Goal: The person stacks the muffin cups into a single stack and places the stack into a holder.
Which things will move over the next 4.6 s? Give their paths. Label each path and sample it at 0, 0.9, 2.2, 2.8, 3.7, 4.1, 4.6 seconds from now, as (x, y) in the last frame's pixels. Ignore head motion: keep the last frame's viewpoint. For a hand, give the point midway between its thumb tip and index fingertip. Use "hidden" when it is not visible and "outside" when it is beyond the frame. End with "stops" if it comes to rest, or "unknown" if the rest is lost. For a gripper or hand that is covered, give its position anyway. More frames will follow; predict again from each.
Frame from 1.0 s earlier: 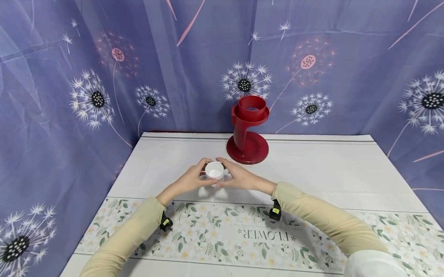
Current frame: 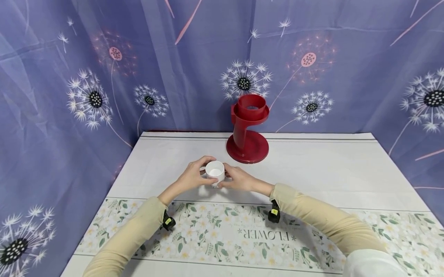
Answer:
stack of white muffin cups: (215, 173) (231, 167) (244, 162) (248, 160) (246, 148) (246, 142) (247, 137)
left hand: (219, 170) (234, 164) (246, 160) (251, 157) (248, 144) (248, 137) (248, 131)
right hand: (220, 177) (235, 171) (247, 167) (251, 165) (250, 154) (251, 145) (252, 139)

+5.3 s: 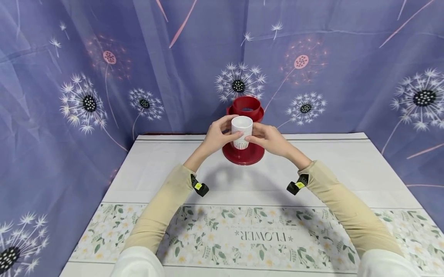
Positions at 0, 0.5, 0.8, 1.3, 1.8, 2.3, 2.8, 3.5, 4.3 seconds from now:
stack of white muffin cups: (241, 132) (245, 125) (245, 122) (247, 121) (249, 116) (249, 110) (250, 106) (250, 95) (247, 92)
left hand: (243, 125) (246, 118) (246, 115) (246, 114) (247, 110) (247, 105) (249, 100) (248, 89) (246, 88)
right hand: (247, 133) (251, 125) (252, 122) (253, 121) (256, 115) (256, 109) (259, 103) (259, 92) (256, 90)

